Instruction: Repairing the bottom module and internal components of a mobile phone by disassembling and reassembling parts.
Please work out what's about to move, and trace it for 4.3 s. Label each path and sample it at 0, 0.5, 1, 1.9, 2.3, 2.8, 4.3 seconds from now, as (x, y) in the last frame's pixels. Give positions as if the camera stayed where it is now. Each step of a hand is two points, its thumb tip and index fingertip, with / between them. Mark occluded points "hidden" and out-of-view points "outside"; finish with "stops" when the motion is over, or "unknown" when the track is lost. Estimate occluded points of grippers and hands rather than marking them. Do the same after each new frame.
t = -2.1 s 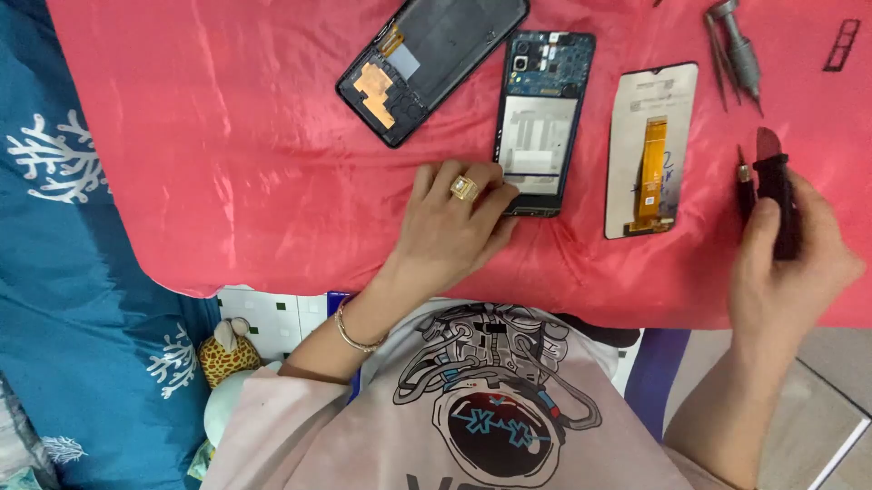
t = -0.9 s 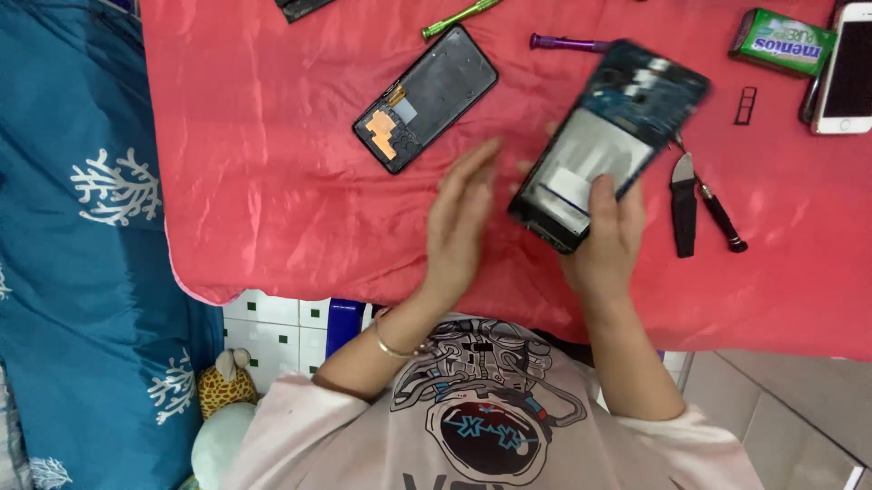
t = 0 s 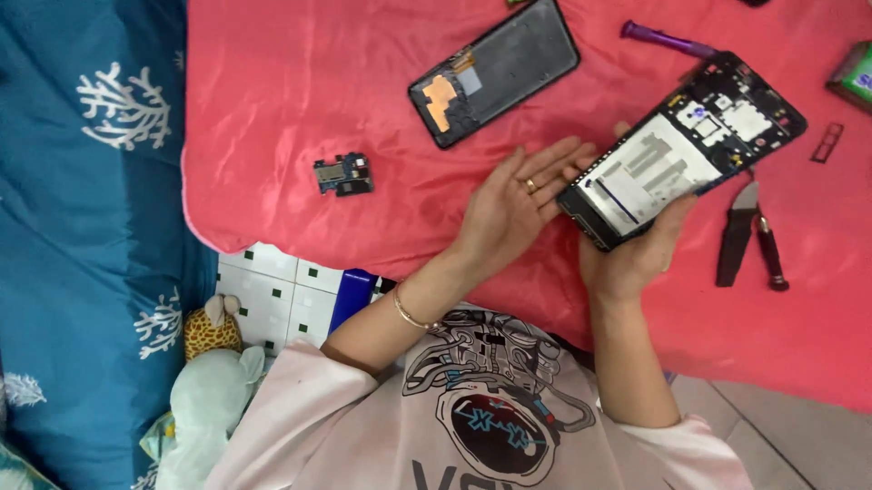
black phone chassis: (677, 150) (609, 262) (698, 173) (712, 152) (720, 154) (555, 263) (649, 243)
tiny phone camera module: hidden hidden (400, 208) (400, 208) (400, 208) (400, 208) (413, 220)
left hand: (522, 140)/(578, 132) (541, 141)/(598, 142) (547, 155)/(606, 162) (584, 236)/(595, 219) (579, 232)/(594, 229) (563, 164)/(597, 158) (425, 225)/(418, 222)
right hand: (690, 196)/(660, 133) (635, 218)/(660, 189) (705, 240)/(682, 169) (745, 204)/(699, 130) (709, 217)/(709, 140) (526, 282)/(526, 249) (691, 298)/(629, 245)

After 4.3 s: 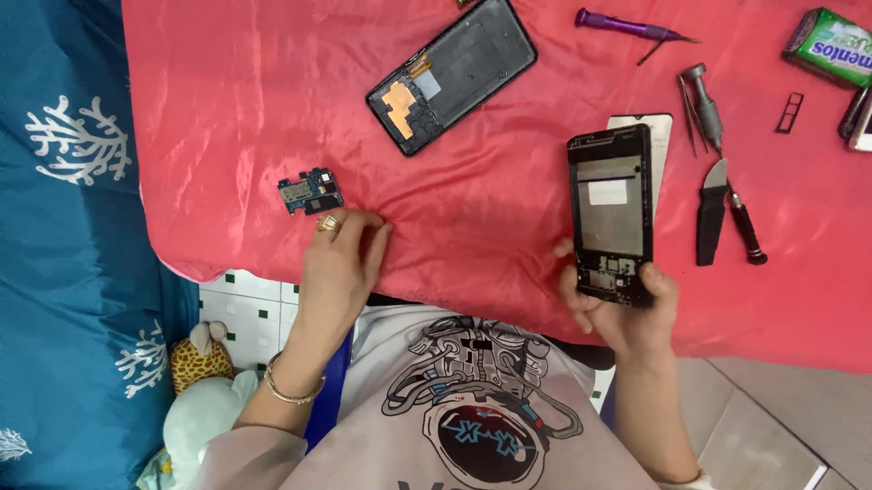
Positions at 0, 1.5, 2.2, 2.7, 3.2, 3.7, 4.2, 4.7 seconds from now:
black phone chassis: (610, 215) (484, 195) (486, 214) (481, 220) (483, 217) (485, 224) (484, 221) (472, 214)
tiny phone camera module: (386, 223) (512, 238) (542, 238) (565, 229) (536, 215) (517, 212) (512, 205) hidden
left hand: (388, 227)/(381, 225) (507, 232)/(516, 222) (506, 241)/(497, 185) (502, 240)/(467, 187) (502, 243)/(464, 187) (487, 229)/(475, 194) (479, 221)/(470, 190) (493, 211)/(494, 202)
right hand: (659, 265)/(593, 219) (527, 238)/(526, 227) (556, 243)/(561, 232) (581, 241)/(578, 224) (539, 225)/(538, 212) (525, 210)/(513, 205) (518, 210)/(508, 199) (518, 216)/(512, 211)

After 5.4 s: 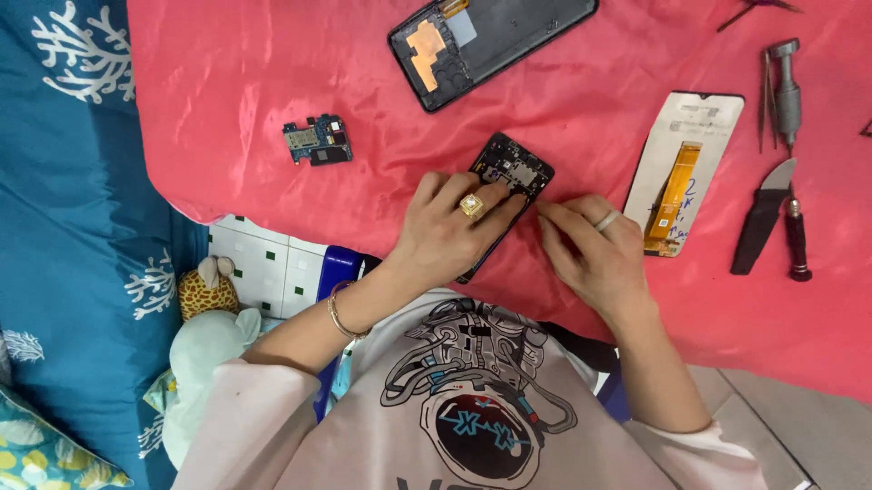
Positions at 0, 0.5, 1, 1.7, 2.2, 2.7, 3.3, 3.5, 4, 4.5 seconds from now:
blue phone motherboard: (317, 140) (302, 140) (316, 152) (536, 200) (576, 223) (554, 194) (553, 175) (545, 171) (520, 152) (520, 148)
left hand: (511, 203)/(519, 200) (337, 157)/(303, 100) (327, 179)/(309, 127) (521, 220)/(535, 153) (555, 239)/(578, 153) (516, 213)/(528, 169) (500, 183)/(519, 155) (478, 170)/(495, 142) (480, 171)/(489, 147) (485, 168)/(493, 148)
right hand: (547, 214)/(541, 211) (550, 212)/(544, 206) (548, 207)/(544, 199) (536, 233)/(574, 164) (546, 252)/(590, 185) (528, 223)/(566, 167) (525, 197)/(545, 146) (518, 194)/(543, 142) (502, 181)/(530, 130) (498, 179)/(525, 127)

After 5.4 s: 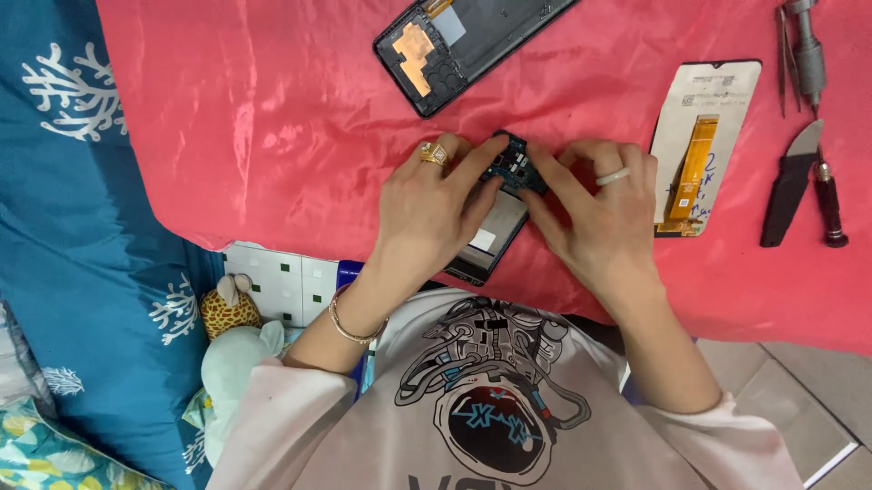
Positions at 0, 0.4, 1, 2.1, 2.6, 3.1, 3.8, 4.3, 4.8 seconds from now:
black phone chassis: (493, 208) (495, 213) (496, 215) (501, 214) (501, 222) (499, 223) (507, 214) (511, 222) (507, 227)
left hand: (491, 176)/(499, 137) (503, 177)/(514, 142) (509, 183)/(517, 142) (508, 178)/(514, 131) (508, 199)/(525, 167) (503, 202)/(526, 172) (492, 209)/(493, 184) (494, 203)/(504, 181) (511, 193)/(518, 169)
right hand: (526, 191)/(532, 146) (533, 195)/(544, 154) (539, 202)/(552, 171) (534, 202)/(539, 181) (539, 203)/(530, 186) (539, 207)/(533, 186) (527, 199)/(539, 171) (578, 151)/(577, 134) (567, 131)/(568, 119)

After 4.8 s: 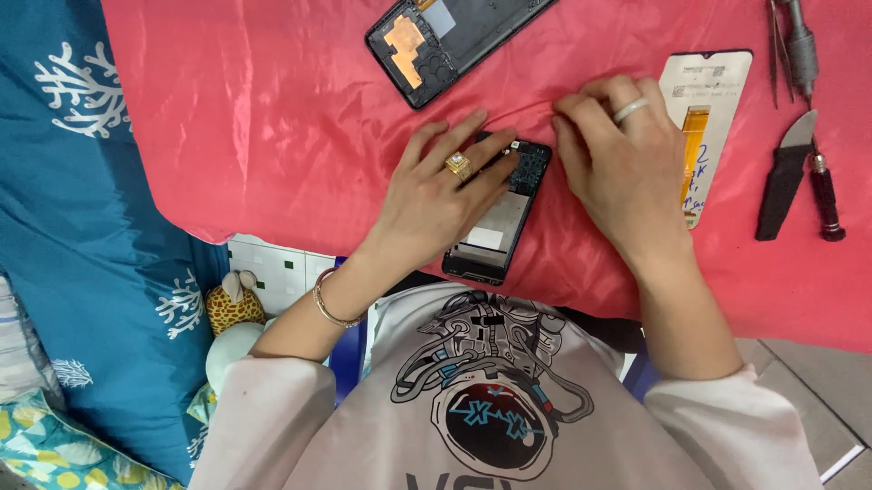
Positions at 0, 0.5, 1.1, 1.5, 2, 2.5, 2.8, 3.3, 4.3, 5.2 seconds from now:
black phone chassis: (497, 208) (501, 206) (520, 184) (530, 178) (547, 171) stops
blue phone motherboard: (516, 163) (521, 159) (534, 129) (542, 123) (558, 99) stops
black precision screwdriver: (824, 195) (824, 195) (824, 195) (824, 195) (824, 195) (824, 195) (824, 195) (824, 195) (824, 195) outside
left hand: (503, 179)/(510, 155) (509, 177)/(515, 147) (519, 153)/(527, 114) (530, 161)/(561, 126) (525, 159)/(557, 122) (530, 154)/(551, 126) (522, 161)/(549, 129) (542, 129)/(562, 101) (599, 231)/(612, 219) (526, 216)/(531, 212)
right hand: (558, 115)/(559, 103) (579, 133)/(584, 120) (609, 170)/(617, 156) (593, 184)/(591, 169) (592, 183)/(587, 167) (591, 191)/(589, 172) (595, 190)/(590, 173) (609, 193)/(609, 179) (592, 219)/(582, 207) outside

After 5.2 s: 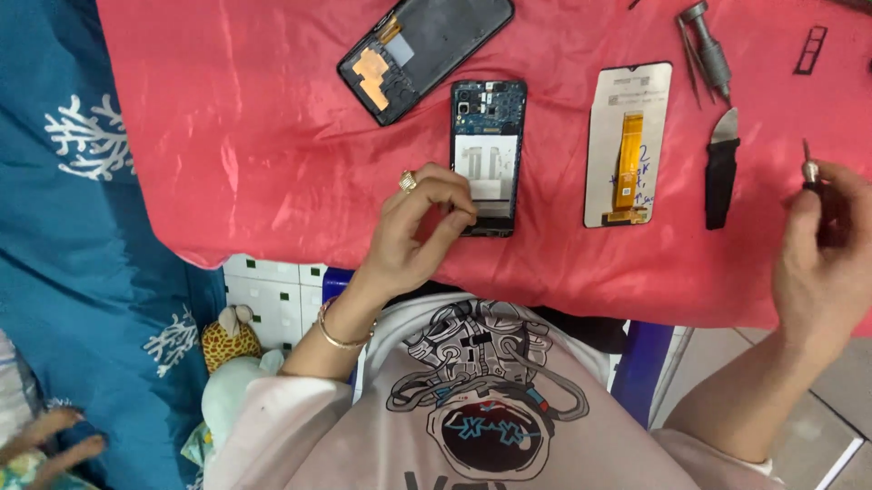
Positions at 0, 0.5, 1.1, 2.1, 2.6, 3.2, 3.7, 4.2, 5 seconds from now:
black phone chassis: (486, 158) (486, 158) (486, 158) (486, 158) (486, 158) (486, 158) (466, 144) (460, 141) (454, 144)
black precision screwdriver: (816, 197) (593, 283) (582, 285) (581, 258) (566, 235) (559, 225) (509, 214) (490, 215) hidden
left hand: (468, 217)/(469, 212) (507, 243)/(515, 238) (509, 257)/(517, 252) (496, 249)/(503, 232) (476, 231)/(481, 217) (456, 230)/(456, 199) (457, 238)/(454, 206) (454, 241)/(448, 207) (447, 240)/(444, 208)
right hand: (807, 200)/(816, 169) (560, 283)/(553, 263) (558, 283)/(546, 267) (562, 271)/(564, 245) (551, 245)/(548, 221) (539, 236)/(540, 210) (501, 220)/(490, 201) (484, 223)/(475, 198) (458, 219)/(453, 196)

